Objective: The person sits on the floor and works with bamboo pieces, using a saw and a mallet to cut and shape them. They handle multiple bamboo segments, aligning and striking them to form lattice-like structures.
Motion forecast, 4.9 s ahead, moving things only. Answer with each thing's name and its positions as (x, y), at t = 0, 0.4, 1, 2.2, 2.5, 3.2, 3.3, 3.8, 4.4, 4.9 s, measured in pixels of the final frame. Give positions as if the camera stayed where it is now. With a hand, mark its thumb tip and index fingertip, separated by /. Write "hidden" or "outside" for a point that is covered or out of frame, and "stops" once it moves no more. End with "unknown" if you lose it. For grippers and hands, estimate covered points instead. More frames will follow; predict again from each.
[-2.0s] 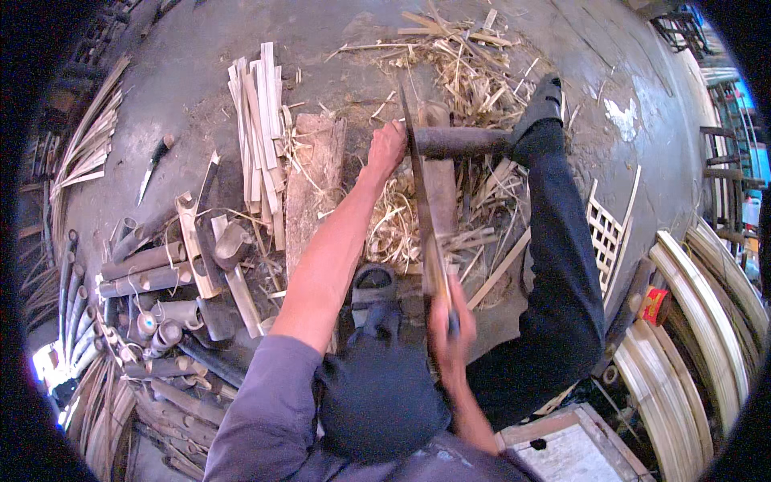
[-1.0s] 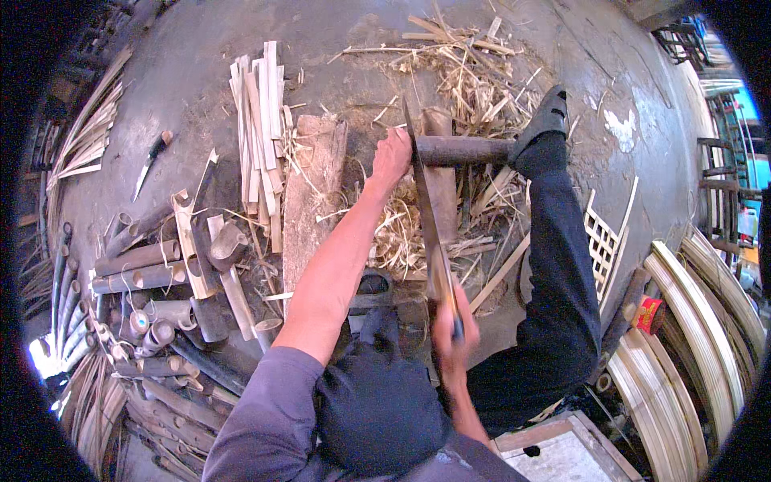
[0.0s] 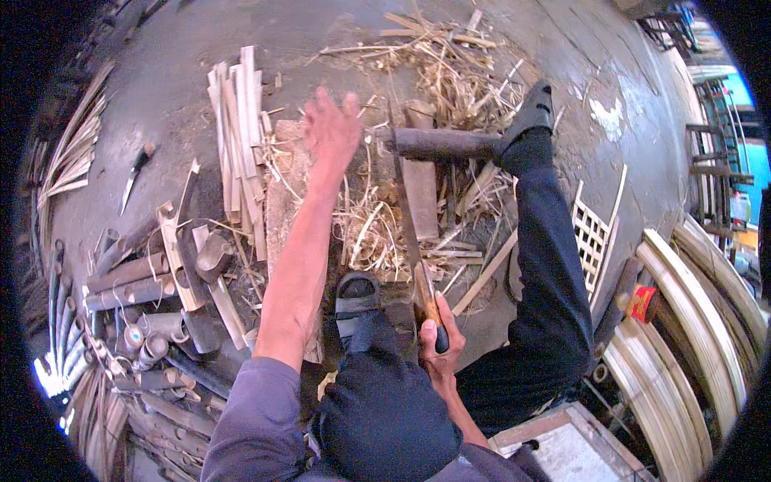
hand saw with wooden handle: (412, 241) (412, 261) (409, 281) (439, 260) (413, 186) (409, 225) (407, 195) (404, 203) (408, 234) (410, 229)
left hand: (371, 108)/(345, 97) (447, 143)/(446, 127) (444, 145)/(444, 127) (384, 128)/(377, 137) (384, 127)/(377, 135) (383, 128)/(378, 137) (381, 132)/(376, 140) (378, 127)/(375, 136) (379, 124)/(376, 131) (384, 125)/(375, 124)
right hand: (429, 321)/(442, 294) (428, 338)/(439, 313) (409, 314)/(426, 288) (455, 368)/(474, 332) (433, 256)/(442, 231) (419, 290)/(429, 266) (416, 255)/(425, 233) (421, 274)/(429, 253) (424, 309)/(435, 284) (432, 309)/(444, 282)

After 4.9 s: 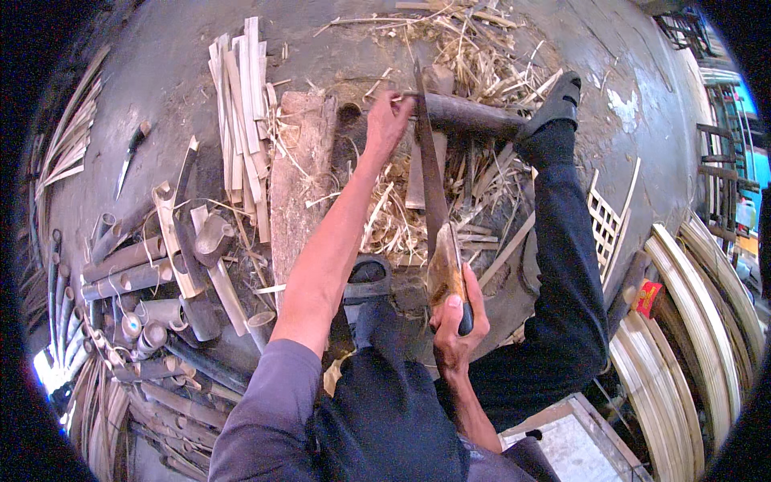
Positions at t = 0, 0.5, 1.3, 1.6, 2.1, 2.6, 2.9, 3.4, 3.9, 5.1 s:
hand saw with wooden handle: (436, 211) (436, 210) (434, 212) (434, 211) (434, 212) (431, 211) (431, 211) (427, 203) (435, 224) (443, 231)
dark bamboo tube: (466, 116) (465, 116) (463, 116) (465, 115) (464, 115) (465, 116) (466, 116) (467, 120) (475, 121) (469, 132)
left hand: (409, 99)/(397, 98) (409, 113)/(393, 82) (408, 112)/(388, 79) (411, 108)/(390, 78) (395, 107)/(371, 78) (412, 88)/(402, 94) (412, 88)/(404, 96) (409, 91)/(405, 98) (464, 102)/(449, 76) (473, 130)/(476, 113)
right hand: (456, 298)/(469, 269) (452, 296)/(464, 269) (450, 296)/(461, 269) (450, 296)/(462, 268) (447, 295)/(460, 269) (443, 297)/(459, 270) (443, 299)/(459, 271) (442, 279)/(456, 252) (446, 311)/(461, 286) (441, 271)/(452, 246)

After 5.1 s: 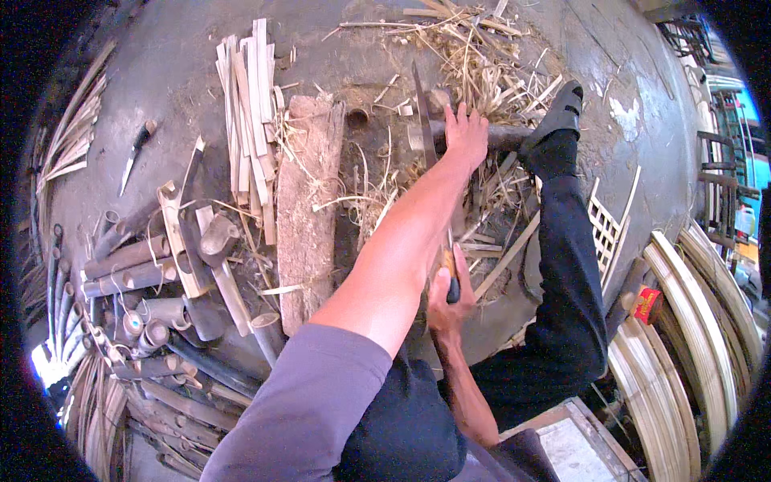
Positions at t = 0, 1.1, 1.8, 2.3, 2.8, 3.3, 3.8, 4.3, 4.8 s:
hand saw with wooden handle: (447, 235) (448, 238) (449, 226) (452, 342) (503, 202) (492, 184) (489, 182) (547, 298) (521, 287)
dark bamboo tube: (473, 137) (476, 131) (473, 129) (504, 120) (361, 35) (367, 179) (368, 165) (417, 141) (358, 166)
left hand: (477, 136)/(481, 119) (479, 133)/(480, 120) (477, 124)/(476, 115) (473, 113)/(476, 102) (393, 46)/(382, 38) (404, 175)/(411, 172) (412, 182)/(437, 146) (414, 166)/(441, 117) (417, 173)/(432, 140)
right hand: (444, 274)/(455, 250) (445, 296)/(457, 274) (453, 289)/(466, 265) (459, 395)/(470, 376) (476, 279)/(501, 256) (430, 234)/(459, 215) (452, 253)/(466, 243) (517, 344)/(522, 341) (494, 333)/(516, 309)

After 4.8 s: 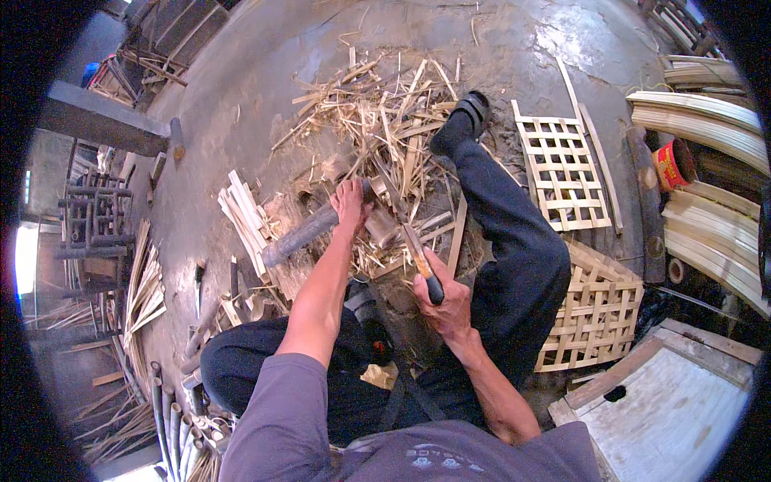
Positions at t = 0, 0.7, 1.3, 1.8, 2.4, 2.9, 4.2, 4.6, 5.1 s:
hand saw with wooden handle: (404, 229) (382, 220) (399, 251) (403, 248) (384, 209) (398, 240) (428, 289) (405, 227) (399, 200)
dark bamboo tube: (317, 225) (330, 206) (327, 207) (326, 206) (331, 206) (330, 207) (337, 213) (331, 211) (326, 210)
left hand: (366, 208)/(355, 180) (357, 192)/(355, 178) (355, 189)/(354, 181) (355, 186)/(354, 178) (360, 190)/(359, 180) (360, 193)/(359, 182) (366, 203)/(364, 185) (368, 201)/(358, 181) (361, 211)/(358, 176)
right hand: (415, 279)/(429, 251) (399, 265)/(407, 237) (416, 301)/(423, 270) (421, 294)/(425, 265) (400, 249)/(406, 224) (413, 282)/(419, 255) (426, 295)/(429, 271) (421, 270)/(428, 245) (482, 219)/(449, 203)

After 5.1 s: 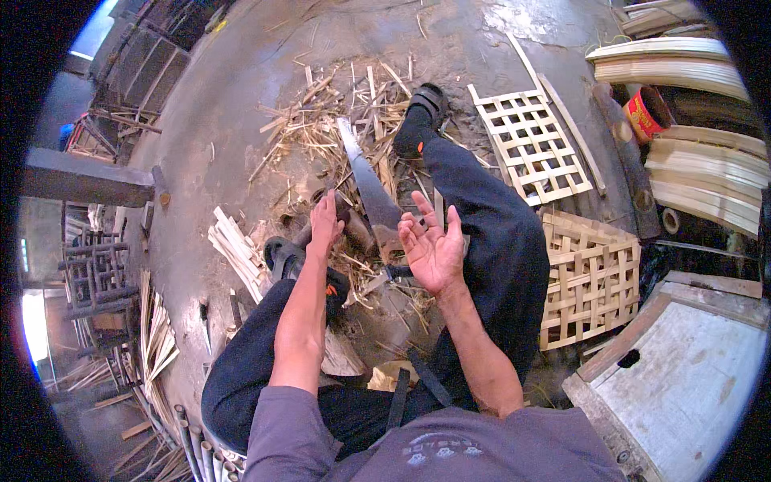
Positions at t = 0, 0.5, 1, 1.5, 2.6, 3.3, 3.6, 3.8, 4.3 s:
dark bamboo tube: (307, 229) (313, 259) (201, 251) (189, 333) (208, 185) (401, 124) (335, 165) (248, 258) (235, 317)
left hand: (341, 224)/(331, 190) (343, 246)/(329, 216) (195, 202)/(181, 200) (166, 333)/(165, 329) (211, 296)/(163, 246) (346, 329)/(311, 314) (349, 354)/(320, 336) (281, 329)/(255, 307) (214, 311)/(206, 309)
right hand: (450, 208)/(414, 199) (445, 215)/(397, 193) (318, 410)/(231, 406) (251, 401)/(189, 384) (295, 223)/(298, 168) (402, 201)/(429, 152) (363, 241)/(374, 188) (318, 280)/(301, 234) outside

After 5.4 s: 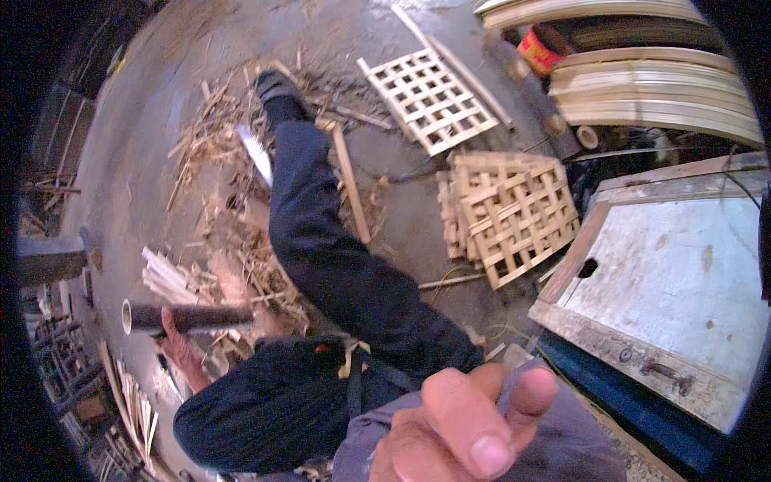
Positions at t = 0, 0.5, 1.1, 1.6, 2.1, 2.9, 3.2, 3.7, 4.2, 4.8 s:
dark bamboo tube: (187, 318) (165, 320) (133, 321) (176, 344) (172, 367) (162, 396) (225, 346) (242, 347) stops
left hand: (158, 307)/(148, 313) (163, 292)/(124, 307) (151, 289)/(116, 301) (167, 335)/(160, 329) (172, 368)/(169, 363) (168, 357)/(169, 364) (233, 335)/(240, 335) (282, 368)/(272, 369) (286, 382)/(278, 383) (269, 413)/(262, 412)

